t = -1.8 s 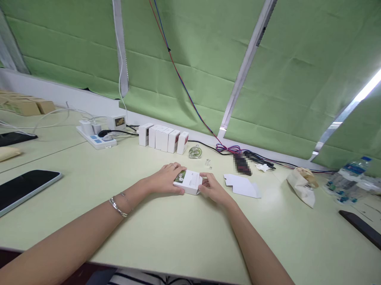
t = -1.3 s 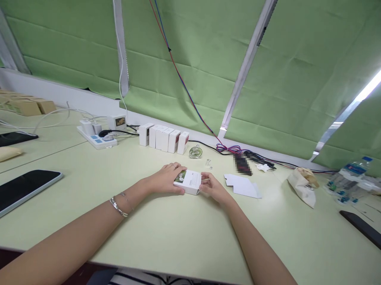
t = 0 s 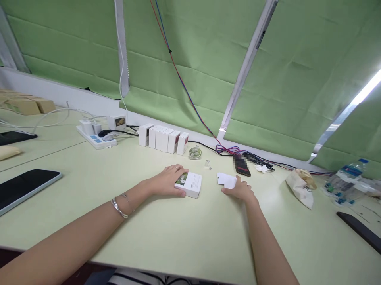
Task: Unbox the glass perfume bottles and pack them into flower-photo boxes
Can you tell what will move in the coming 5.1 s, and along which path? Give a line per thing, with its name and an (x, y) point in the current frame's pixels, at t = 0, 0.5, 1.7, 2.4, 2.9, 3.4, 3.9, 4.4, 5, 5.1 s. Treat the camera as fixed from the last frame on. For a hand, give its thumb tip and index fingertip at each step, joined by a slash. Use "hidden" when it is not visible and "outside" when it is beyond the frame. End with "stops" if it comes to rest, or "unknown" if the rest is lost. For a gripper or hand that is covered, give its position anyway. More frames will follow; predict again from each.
white flower-photo box: (189, 183) (189, 185) (187, 196) stops
white cardboard insert: (231, 182) (224, 181) (190, 161) (186, 162) (188, 162) (186, 168) (181, 170) (178, 169) stops
right hand: (222, 189)/(236, 178) (232, 181)/(241, 171) (205, 183)/(199, 183) (204, 177)/(201, 175) (210, 173)/(210, 163) (203, 176)/(200, 168) (192, 182)/(192, 172) (193, 181)/(190, 170) (184, 195)/(188, 169) (186, 193)/(188, 170)

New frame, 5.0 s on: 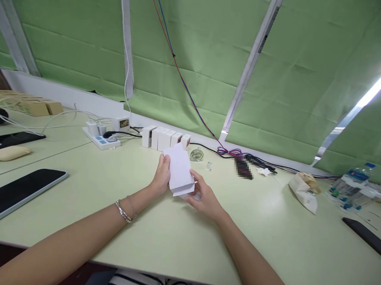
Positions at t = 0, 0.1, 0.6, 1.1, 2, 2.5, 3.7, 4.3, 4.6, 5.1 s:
white flower-photo box: (189, 197) (189, 197) (189, 197) (188, 196) (197, 179) (190, 183) (192, 184) (192, 184) (174, 162) (167, 161)
white cardboard insert: (180, 169) (180, 169) (190, 165) (188, 163) (175, 151) (178, 155) (185, 171) (191, 178) (172, 158) (167, 155)
left hand: (171, 152)/(170, 160) (171, 152)/(170, 161) (184, 162)/(180, 151) (194, 179)/(189, 156) (177, 159)/(182, 154) (183, 169)/(184, 149) (188, 194)/(182, 148) (197, 192)/(195, 175) (183, 168)/(170, 149) (191, 186)/(196, 179)
right hand: (186, 197)/(190, 171) (187, 195)/(190, 172) (198, 180)/(201, 171) (198, 184)/(189, 178) (196, 194)/(206, 165) (195, 202)/(194, 169) (195, 203)/(197, 168) (191, 199)/(190, 176) (197, 190)/(196, 175) (198, 190)/(197, 178)

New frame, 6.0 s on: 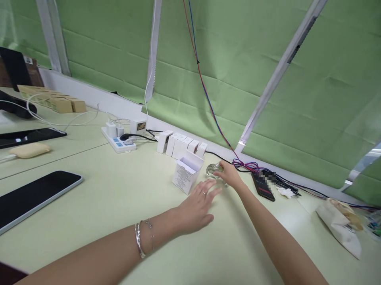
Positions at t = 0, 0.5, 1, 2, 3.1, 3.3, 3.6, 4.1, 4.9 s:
glass perfume bottle: (213, 172) (218, 210) (222, 209) (226, 212) (227, 214) stops
small silver spray nozzle: (229, 184) (229, 184) (227, 188) (227, 197) (226, 201) stops
left hand: (210, 215)/(220, 192) (215, 213)/(222, 203) (217, 213)/(221, 202) (217, 213)/(222, 204) stops
right hand: (215, 175)/(217, 170) (226, 203)/(222, 202) (231, 192)/(224, 190) (230, 199)/(229, 197) (227, 207)/(226, 201) (224, 214)/(224, 199) (223, 213)/(225, 198) (224, 214)/(226, 200) (224, 213)/(227, 202)

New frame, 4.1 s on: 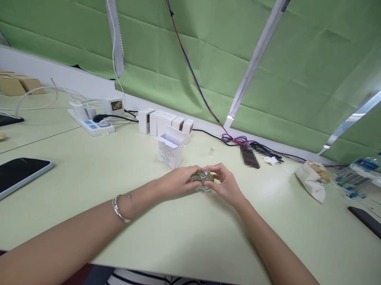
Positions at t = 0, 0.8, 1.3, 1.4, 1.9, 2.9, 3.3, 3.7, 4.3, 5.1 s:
right hand: (205, 183)/(207, 171) (204, 182)/(208, 172) (205, 182)/(207, 173) (205, 182)/(207, 173) (205, 183)/(207, 174) (209, 172)/(210, 169) (208, 173)/(208, 169) (209, 173)/(208, 169) (210, 174)/(209, 175) (216, 170)/(214, 166)

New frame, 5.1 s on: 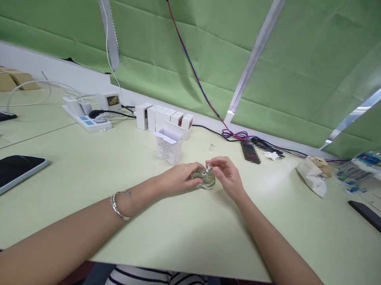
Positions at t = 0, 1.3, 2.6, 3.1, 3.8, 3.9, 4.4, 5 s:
white flower-photo box: (169, 145) (169, 145) (169, 145) (169, 145) (189, 155) (198, 164) (209, 180) (206, 175)
white cardboard insert: (168, 137) (168, 137) (168, 137) (168, 137) (189, 151) (199, 155) (209, 174) (207, 175)
glass perfume bottle: (204, 178) (202, 180) (204, 177) (204, 177) (218, 160) (232, 162) (214, 165) (210, 169)
small silver spray nozzle: (208, 167) (205, 170) (208, 169) (207, 170) (234, 161) (259, 173) (230, 157) hidden
small clear perfume cap: (211, 147) (205, 168) (208, 168) (207, 169) (236, 161) (262, 174) (231, 156) hidden
left hand: (200, 181)/(205, 173) (200, 182)/(204, 175) (200, 181)/(207, 175) (201, 177)/(204, 170) (185, 157)/(178, 140) (193, 168)/(189, 147) (203, 183)/(199, 158) (199, 179)/(196, 162)
right hand: (216, 166)/(213, 162) (211, 172)/(209, 167) (202, 183)/(208, 164) (202, 182)/(207, 166) (217, 172)/(237, 167) (225, 171)/(256, 176) (220, 172)/(234, 156) (225, 172)/(221, 162)

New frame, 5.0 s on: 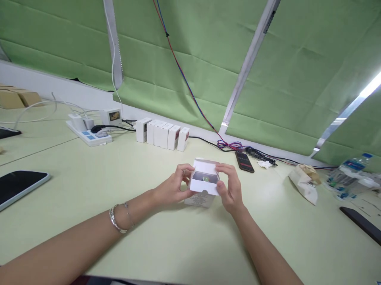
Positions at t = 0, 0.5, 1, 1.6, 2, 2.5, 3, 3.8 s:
white cardboard insert: (204, 184) (203, 176) (203, 174) (202, 175) hidden hidden hidden hidden
left hand: (196, 189)/(193, 173) (192, 175)/(190, 173) (194, 178)/(195, 176) (194, 178)/(195, 175) (195, 180)/(194, 175) (192, 169)/(194, 177) (192, 173)/(189, 177) (193, 175)/(186, 178)
right hand: (219, 181)/(215, 172) (210, 184)/(210, 179) (213, 176)/(217, 170) (211, 177)/(212, 164) (213, 176)/(208, 174) (213, 178)/(208, 176) (213, 178)/(208, 176) (213, 179)/(206, 179)

